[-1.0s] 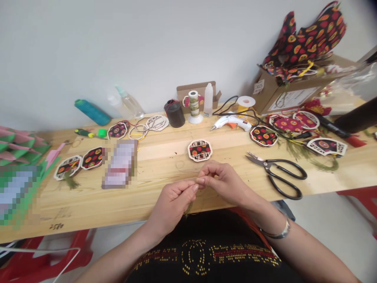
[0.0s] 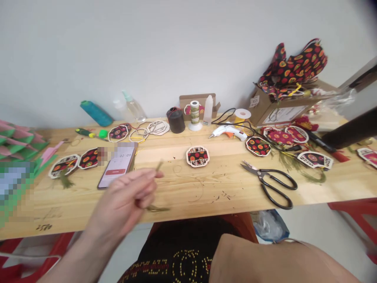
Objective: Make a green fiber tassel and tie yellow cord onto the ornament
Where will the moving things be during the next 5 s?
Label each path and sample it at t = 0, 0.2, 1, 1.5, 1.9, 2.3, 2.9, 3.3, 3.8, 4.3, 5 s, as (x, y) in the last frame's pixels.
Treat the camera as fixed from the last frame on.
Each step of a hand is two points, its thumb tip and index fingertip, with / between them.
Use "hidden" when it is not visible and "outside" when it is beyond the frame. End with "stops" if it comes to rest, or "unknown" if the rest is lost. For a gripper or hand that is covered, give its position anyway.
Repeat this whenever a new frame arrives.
green fiber tassel bundle: (157, 171) (118, 165) (168, 181) (193, 177) (195, 177) (195, 175) (196, 177) (197, 179) (199, 177) (201, 174) (186, 153)
left hand: (154, 175)/(159, 175) (119, 178)/(126, 172) (173, 163)/(178, 166) (197, 166)/(201, 167) (198, 168)/(201, 178) (197, 169)/(202, 172) (198, 171)/(203, 179) (200, 172)/(204, 178) (203, 174)/(202, 187) (202, 177)/(207, 185) (172, 154)/(178, 153)

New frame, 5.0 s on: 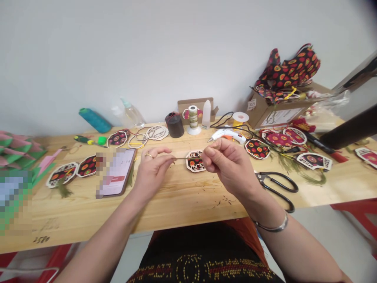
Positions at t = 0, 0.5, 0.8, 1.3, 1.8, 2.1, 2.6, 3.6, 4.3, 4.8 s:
green fiber tassel bundle: (186, 159) (188, 168) (187, 176) (193, 198) (190, 203) (189, 203) (186, 206) (194, 204) stops
black-handled scissors: (271, 184) (271, 184) (271, 184) (271, 184) (271, 184) (271, 184) (271, 184) (256, 184) (223, 206) (228, 213)
left hand: (172, 160)/(178, 158) (198, 191)/(208, 199) (197, 185)/(195, 196) (191, 183)/(192, 186) (189, 179)/(190, 182) (186, 179)/(189, 178) (188, 179)/(192, 182) (194, 186)/(199, 193) (194, 192)/(197, 203) (190, 185)/(192, 192)
right hand: (206, 148)/(210, 156) (201, 163)/(203, 169) (196, 195)/(195, 203) (201, 217)/(199, 225) (204, 241)/(195, 248) (202, 241)/(193, 250) (203, 239)/(195, 245) (256, 196)/(253, 184) (217, 217)/(223, 221) (223, 232)/(234, 233)

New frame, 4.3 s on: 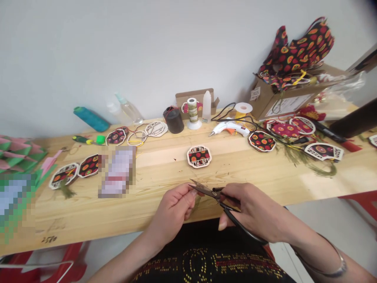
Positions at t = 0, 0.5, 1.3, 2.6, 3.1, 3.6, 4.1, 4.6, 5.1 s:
green fiber tassel bundle: (195, 201) (194, 202) (193, 195) (197, 202) (200, 191) (170, 178) (171, 180) (171, 188) (169, 192)
black-handled scissors: (227, 204) (233, 211) (278, 176) stops
left hand: (197, 190)/(199, 201) (191, 182)/(194, 190) (164, 170)/(199, 171) (200, 187)/(210, 185) (206, 190)/(208, 197) (177, 181)/(179, 182) (175, 179)/(178, 181) (176, 176)/(178, 178) (171, 176)/(175, 179)
right hand: (221, 215)/(228, 219) (228, 230)/(240, 230) (249, 179)/(245, 174) (202, 184)/(210, 190) (199, 184)/(211, 192) (221, 167)/(219, 172) (213, 180)/(214, 187) (194, 56)/(204, 71) unknown

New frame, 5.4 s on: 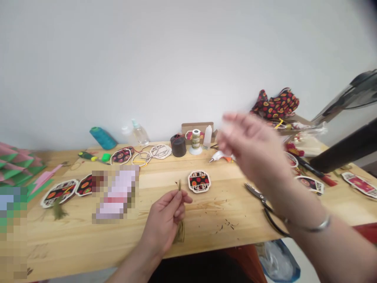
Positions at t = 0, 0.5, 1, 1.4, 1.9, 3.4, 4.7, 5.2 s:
green fiber tassel bundle: (180, 211) (197, 216) (198, 217) (198, 219) (198, 220) (201, 206) (203, 213) (204, 211)
left hand: (185, 192)/(188, 195) (201, 194)/(204, 198) (201, 194)/(204, 202) (202, 194)/(204, 201) (201, 192)/(204, 200) (205, 200)/(208, 203) (208, 204)/(210, 208) (208, 205)/(210, 211)
right hand: (224, 126)/(229, 123) (208, 189)/(216, 189) (203, 190)/(212, 192) (201, 191)/(209, 194) (200, 195)/(208, 198) (205, 193)/(208, 197) (208, 194)/(209, 201) (210, 201)/(204, 201)

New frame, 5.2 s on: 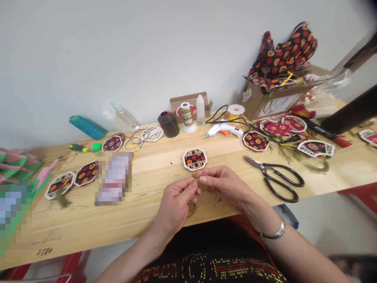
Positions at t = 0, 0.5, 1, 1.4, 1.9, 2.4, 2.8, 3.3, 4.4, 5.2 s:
green fiber tassel bundle: (195, 189) (195, 192) (196, 192) (184, 179) (169, 165) (166, 169) (171, 171) (183, 164) (192, 175) (176, 184)
left hand: (200, 183)/(202, 188) (201, 184)/(204, 193) (202, 182)/(204, 187) (187, 173)/(190, 173) (171, 166)/(172, 165) (154, 167)/(153, 172) (155, 172)/(153, 178) (128, 172)/(125, 160) (196, 176)/(199, 177) (173, 162)/(178, 164)
right hand: (200, 179)/(195, 179) (196, 179)/(202, 185) (197, 173)/(202, 180) (196, 165)/(185, 155) (176, 178)/(174, 180) (196, 162)/(195, 166) (198, 156)/(197, 158) (198, 160)/(196, 166) (196, 166)/(198, 176) (171, 108)/(171, 114)

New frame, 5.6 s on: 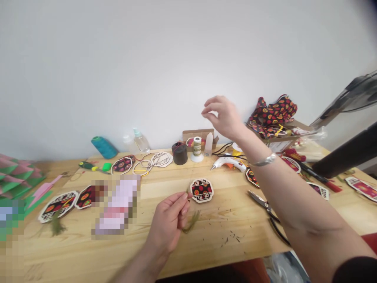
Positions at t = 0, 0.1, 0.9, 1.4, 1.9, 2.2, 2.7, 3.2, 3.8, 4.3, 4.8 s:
green fiber tassel bundle: (191, 214) (192, 217) (201, 218) (200, 228) (195, 228) (195, 226) (195, 224) (180, 222) (211, 221) (211, 223) (208, 225)
black-handled scissors: (272, 214) (272, 214) (272, 214) (277, 214) (244, 250) (234, 245) (233, 242) (268, 247) (279, 216) stops
left hand: (191, 193)/(192, 196) (192, 197)/(193, 199) (203, 216)/(205, 219) (200, 213)/(201, 216) (193, 215)/(195, 216) (194, 218)/(198, 220) (193, 217)/(195, 219) (180, 203)/(181, 204) (211, 217)/(215, 226) (213, 221)/(214, 236) (207, 211)/(216, 221)
right hand: (205, 113)/(202, 117) (211, 119)/(207, 122) (234, 207)/(225, 203) (287, 228)/(282, 217) (248, 273)/(227, 279) (226, 258)/(220, 269) (220, 248)/(227, 267) (270, 262)/(269, 256) (224, 235)/(217, 205) (212, 225)/(210, 214) (213, 216)/(213, 217)

